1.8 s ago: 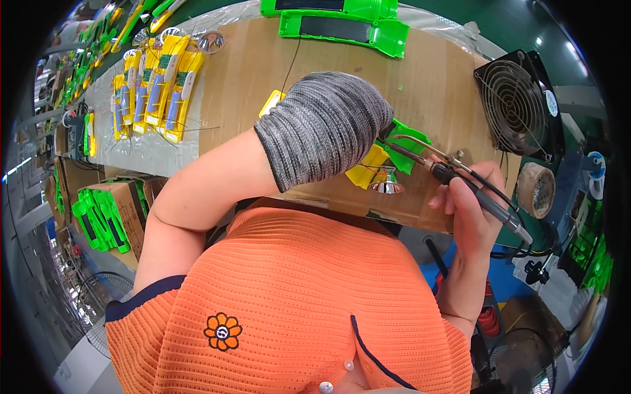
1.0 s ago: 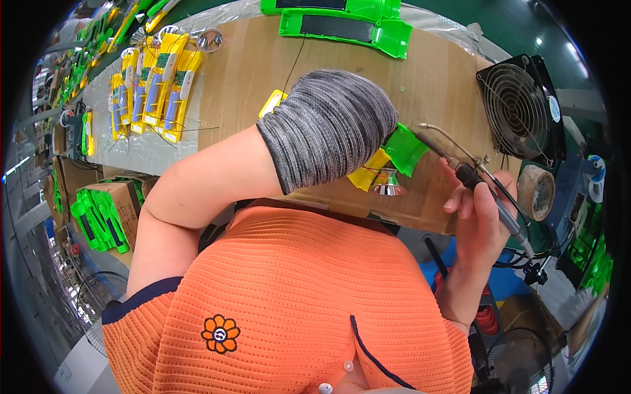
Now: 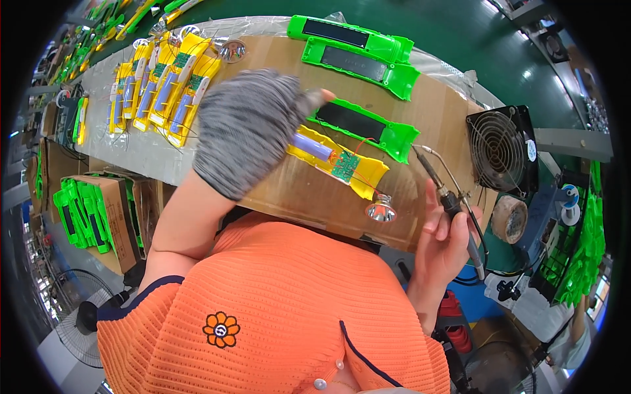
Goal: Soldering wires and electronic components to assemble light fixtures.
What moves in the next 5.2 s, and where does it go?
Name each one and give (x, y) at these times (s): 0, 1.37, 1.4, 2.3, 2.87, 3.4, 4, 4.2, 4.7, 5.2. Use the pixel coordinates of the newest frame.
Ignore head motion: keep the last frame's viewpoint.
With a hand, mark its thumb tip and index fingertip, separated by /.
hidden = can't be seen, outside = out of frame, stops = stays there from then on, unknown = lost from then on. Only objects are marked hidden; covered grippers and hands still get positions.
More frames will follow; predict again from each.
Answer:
soldering iron: (451, 204) (398, 218) (397, 217) (451, 208) (455, 212) (455, 208) (461, 208) (459, 211) (450, 205) (462, 213)
green housing with solar panel: (357, 123) (357, 123) (357, 123) (357, 123) (346, 154) outside outside stops
yellow housing with battery and circuit board: (330, 158) (330, 158) (330, 158) (330, 158) (336, 175) outside outside stops
green housing with solar panel: (357, 65) (357, 65) (357, 65) (357, 65) (357, 65) (357, 65) (357, 65) (353, 79) (325, 131) (291, 114)
green housing with solar panel: (341, 34) (341, 34) (341, 34) (341, 34) (341, 34) (341, 34) (326, 42) (357, 48) (339, 95) (296, 81)
green housing with solar panel: hidden hidden hidden hidden hidden hidden (357, 31) (374, 31) (349, 64) (328, 61)
left hand: (313, 115)/(305, 102) (326, 169)/(334, 163) (326, 169)/(334, 162) (327, 163)/(338, 153) (308, 153)/(349, 135) (316, 2)/outside (310, 90)/(320, 88) (339, 65)/(364, 32) (331, 123)/(358, 78) outside
right hand: (462, 213)/(461, 206) (403, 226)/(416, 222) (403, 226)/(415, 223) (461, 218)/(460, 219) (463, 219)/(463, 223) (463, 218)/(461, 224) (470, 218)/(467, 223) (464, 218)/(464, 224) (453, 212)/(454, 222) (469, 230)/(458, 232)

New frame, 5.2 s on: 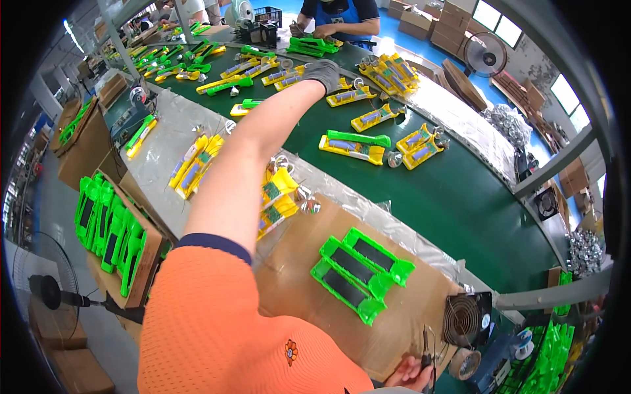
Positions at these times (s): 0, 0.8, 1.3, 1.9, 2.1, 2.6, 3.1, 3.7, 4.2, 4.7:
soldering iron: (427, 361) (432, 358) (413, 364) (374, 340) (371, 336) (367, 334) (366, 334) (382, 341) (411, 350) (413, 353)
yellow housing with battery and circuit board: (325, 85) (334, 86) (325, 294) (332, 303) stops
left hand: (338, 83)/(334, 79) (363, 106)/(371, 85) (308, 290)/(332, 278) (324, 304)/(330, 298) (323, 304)/(330, 298) (323, 304)/(330, 298) (322, 303)/(332, 298) (321, 303)/(330, 297) (320, 301)/(329, 296) (363, 317)/(377, 313)
right hand: (430, 372)/(420, 373) (435, 366)/(432, 367) (417, 374)/(418, 370) (382, 345)/(389, 342) (377, 341)/(384, 339) (374, 338)/(380, 338) (374, 337)/(381, 338) (390, 346)/(396, 344) (421, 357)/(418, 354) (421, 358)/(417, 357)

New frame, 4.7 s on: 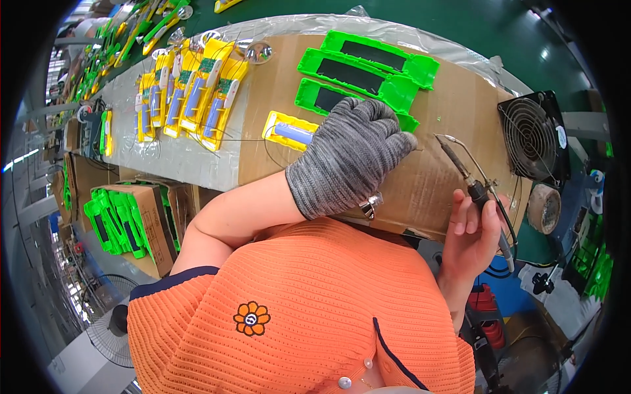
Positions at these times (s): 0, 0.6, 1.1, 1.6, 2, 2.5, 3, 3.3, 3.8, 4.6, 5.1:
soldering iron: (479, 194) (441, 167) (433, 168) (429, 165) (436, 165) (461, 175) (482, 176) (490, 186) (459, 180) (451, 185) (445, 183)
green housing with solar panel: (345, 103) (388, 140) (398, 146) (398, 146) (398, 146) (398, 146) (406, 155) (410, 154) (386, 138) (392, 142) (392, 142)
left hand: (391, 155)/(406, 143) (346, 123)/(350, 114) (355, 124)/(362, 121) (357, 127)/(361, 124) (352, 125)/(355, 125) (354, 125)/(355, 122) (399, 146)/(403, 137) (412, 149)/(414, 128) (359, 154)/(365, 144) (377, 149)/(378, 142) (376, 150)/(378, 142)
right hand: (492, 202)/(487, 201) (450, 172)/(460, 169) (442, 172)/(451, 167) (438, 169)/(449, 165) (446, 167)/(454, 165) (471, 181)/(476, 179) (495, 186)/(492, 186) (504, 197)/(497, 197) (473, 189)/(469, 187) (462, 192)/(472, 187) (451, 190)/(464, 187)

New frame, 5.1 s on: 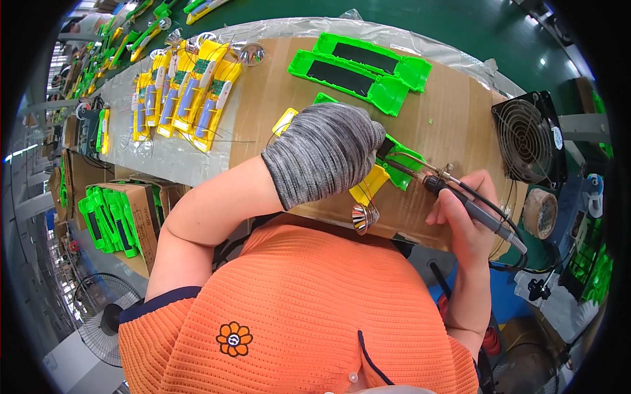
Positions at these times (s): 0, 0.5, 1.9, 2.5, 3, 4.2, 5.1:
soldering iron: (436, 186) (452, 186) (429, 210) (413, 208) (402, 205) (480, 192) (482, 198)
yellow housing with battery and circuit board: (362, 179) (362, 179) (324, 151) (345, 162) (345, 162) (345, 162) outside
green housing with solar panel: (382, 144) (382, 144) (382, 144) (382, 144) (382, 144) (360, 120) outside
left hand: (365, 153)/(367, 144) (367, 152)/(367, 144) (294, 156)/(303, 148) (328, 158)/(328, 155) (331, 162)/(326, 153) (323, 110)/(339, 91) (306, 9)/outside
right hand: (442, 193)/(455, 190) (464, 194)/(464, 195) (442, 217)/(445, 209) (425, 214)/(433, 209) (412, 213)/(423, 208) (490, 201)/(486, 202) (489, 206)/(486, 207)

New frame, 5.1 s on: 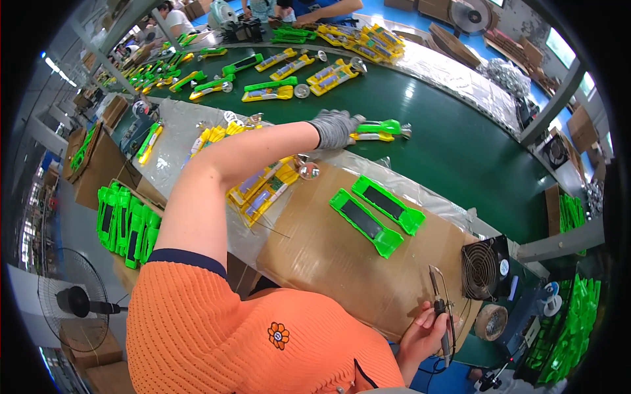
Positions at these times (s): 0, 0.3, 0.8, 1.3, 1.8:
soldering iron: (441, 308) (444, 308) (441, 313) (444, 312) (429, 320)
yellow housing with battery and circuit board: (335, 81) (335, 81) (331, 77) (374, 109) (337, 255)
left hand: (356, 142)/(365, 116) (367, 242)/(391, 205) (326, 80)/(323, 72) (353, 124)/(356, 104) (325, 250)/(335, 238)
right hand: (446, 314)/(443, 315) (447, 316)/(447, 313) (446, 320)/(435, 321) (449, 319)/(447, 318) (434, 327)/(434, 325)

